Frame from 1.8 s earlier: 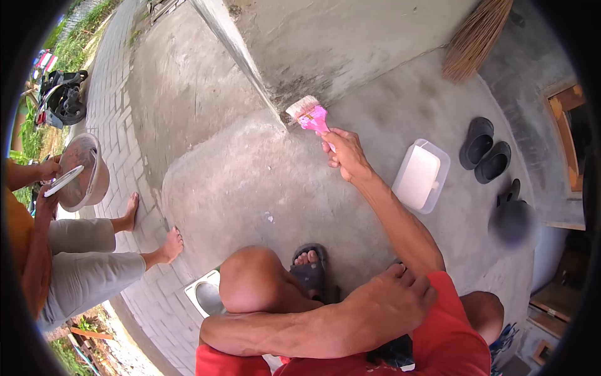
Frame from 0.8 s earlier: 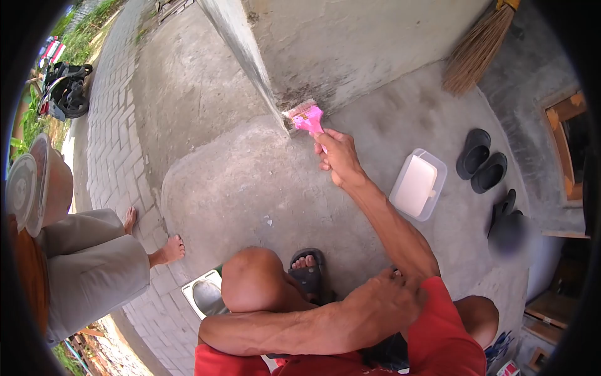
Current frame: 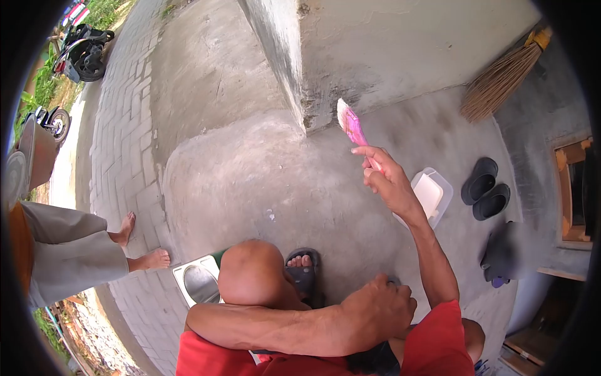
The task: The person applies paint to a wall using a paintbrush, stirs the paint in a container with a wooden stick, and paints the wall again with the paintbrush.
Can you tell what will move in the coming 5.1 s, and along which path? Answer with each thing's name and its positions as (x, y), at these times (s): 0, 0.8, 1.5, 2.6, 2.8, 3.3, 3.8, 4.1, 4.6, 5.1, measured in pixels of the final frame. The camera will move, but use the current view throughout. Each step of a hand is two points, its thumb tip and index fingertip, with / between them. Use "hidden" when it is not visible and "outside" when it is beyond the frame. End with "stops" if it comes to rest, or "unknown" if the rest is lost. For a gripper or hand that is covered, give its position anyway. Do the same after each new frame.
pink-handled paintbrush: (355, 130) (330, 150) (350, 159) (341, 130) (337, 131) (349, 66) (375, 12) (340, 112) (336, 124) (338, 139)
left hand: (393, 311)/(397, 299) (382, 303)/(383, 295) (386, 303)/(391, 293) (395, 321)/(411, 306) (390, 318)/(408, 309) (391, 327)/(391, 319) (392, 325)/(392, 321) (391, 324)/(391, 316) (389, 329)/(384, 310) (388, 315)/(394, 301)
right hand: (366, 173)/(355, 152) (337, 156)/(335, 148) (360, 173)/(357, 162) (343, 147)/(342, 134) (342, 141)/(342, 131) (358, 97)/(357, 77) (382, 35)/(381, 15) (344, 134)/(345, 119) (340, 135)/(339, 125) (341, 150)/(341, 141)

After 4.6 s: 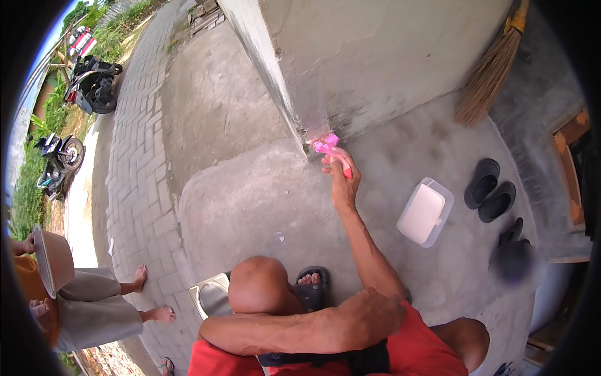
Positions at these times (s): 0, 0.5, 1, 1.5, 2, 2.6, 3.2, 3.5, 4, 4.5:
pink-handled paintbrush: (329, 148) (333, 161) (337, 162) (315, 167) (322, 159) (330, 153) (325, 166) (322, 131) (323, 157) (327, 102)
left hand: (388, 332)/(382, 314) (385, 318)/(391, 305) (395, 323)/(392, 304) (390, 321)/(386, 308) (387, 320)/(385, 310) (389, 316)/(386, 306) (393, 322)/(386, 308) stops
right hand: (333, 157)/(332, 149) (336, 171)/(336, 162) (338, 169)/(338, 162) (323, 182)/(320, 171) (331, 181)/(323, 175) (341, 170)/(332, 163) (333, 185)/(326, 179) (333, 154)/(324, 147) (331, 177)/(324, 170) (352, 136)/(334, 127)

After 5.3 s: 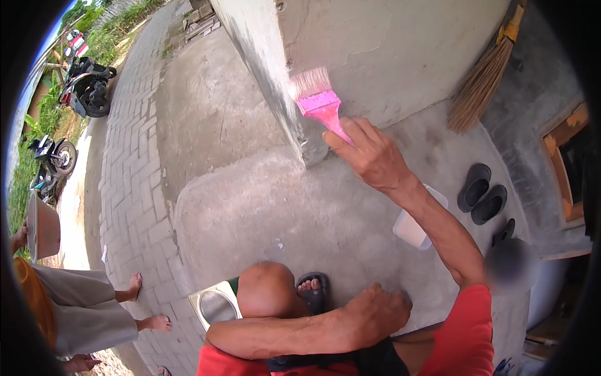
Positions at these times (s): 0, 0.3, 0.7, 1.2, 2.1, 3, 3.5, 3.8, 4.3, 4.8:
pink-handled paintbrush: (325, 112) (336, 124) (338, 99) (338, 177) (329, 174) (341, 154) (343, 162) (357, 147) (356, 134) (349, 166)
right hand: (349, 147)/(331, 135) (354, 147)/(339, 141) (360, 133)/(342, 121) (340, 183)/(340, 177) (325, 181)/(327, 176) (347, 164)/(346, 157) (345, 165)/(346, 160) (364, 159)/(362, 151) (362, 147)/(360, 138) (355, 174)/(353, 167)

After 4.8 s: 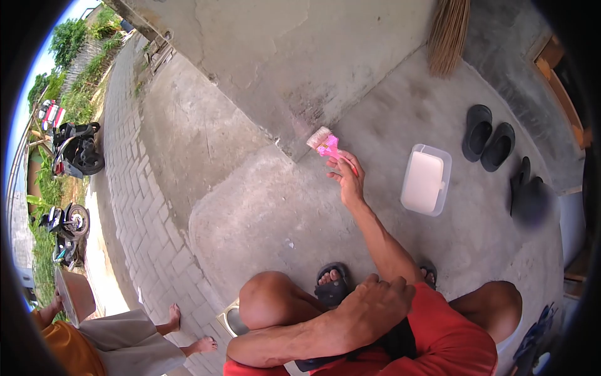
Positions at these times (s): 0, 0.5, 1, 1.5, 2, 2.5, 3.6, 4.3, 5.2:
pink-handled paintbrush: (332, 149) (316, 128) (316, 107) (335, 145) (377, 96) (442, 173) (441, 174) (444, 168) (445, 173)
left hand: (407, 310)/(395, 297) (407, 309)/(396, 297) (406, 309)/(395, 296) (406, 310)/(394, 297) (406, 307)/(394, 295) (403, 307)/(407, 299) (417, 303)/(409, 289) (413, 303)/(406, 291) (156, 265)/(139, 260)
right hand: (339, 157)/(336, 150) (332, 146)/(327, 134) (332, 115)/(326, 105) (342, 149)/(339, 144) (408, 101)/(392, 94) (447, 172)/(444, 169) (447, 176)/(445, 171) (451, 163)/(447, 162) (453, 178)/(447, 171)

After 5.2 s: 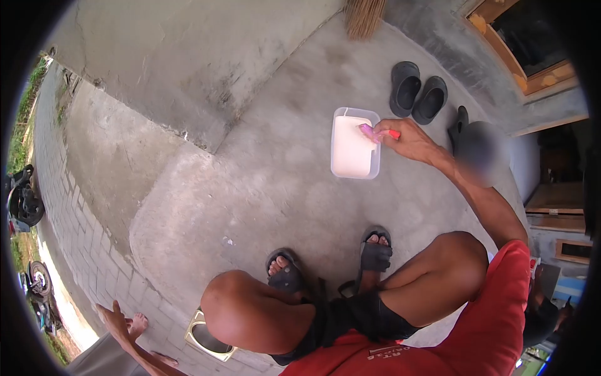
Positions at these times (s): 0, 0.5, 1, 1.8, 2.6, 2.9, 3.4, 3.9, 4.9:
pink-handled paintbrush: (375, 133) (369, 128) (371, 130) (389, 138) (253, 115) (252, 105) (229, 84) (226, 102) (240, 133)
left hand: (112, 302)/(97, 303) (114, 285)/(111, 279) (117, 323)/(109, 323) (294, 281)/(281, 244) (297, 275)/(276, 260) (280, 283)/(259, 267) (281, 277)/(261, 260) (286, 276)/(262, 265) (279, 273)/(259, 261)
right hand: (385, 137)/(376, 130) (380, 131)/(375, 125) (380, 138)/(377, 133) (405, 135)/(398, 134) (259, 113)/(253, 112) (264, 105)/(256, 100) (238, 81)/(232, 78) (231, 105)/(226, 101) (246, 132)/(243, 129)

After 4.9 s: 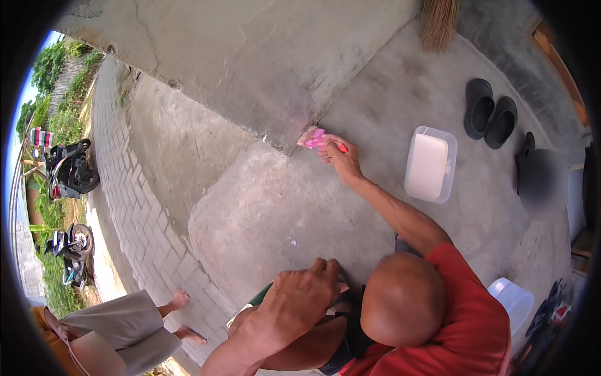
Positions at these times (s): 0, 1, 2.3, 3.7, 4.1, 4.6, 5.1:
pink-handled paintbrush: (319, 140) (351, 106) (262, 16) (151, 89) (157, 76) (227, 119) (107, 2)
left hand: (345, 288)/(327, 274) (343, 285)/(326, 268) (345, 283)/(325, 273) (327, 285)/(328, 278) (334, 290)/(327, 282) (337, 290)/(328, 283) (333, 297)/(335, 289)
right hand: (325, 139)/(322, 135) (353, 112)/(350, 106) (282, 34)/(270, 19) (220, 107)/(160, 113) (206, 78)/(166, 84) (282, 137)/(236, 141) unknown

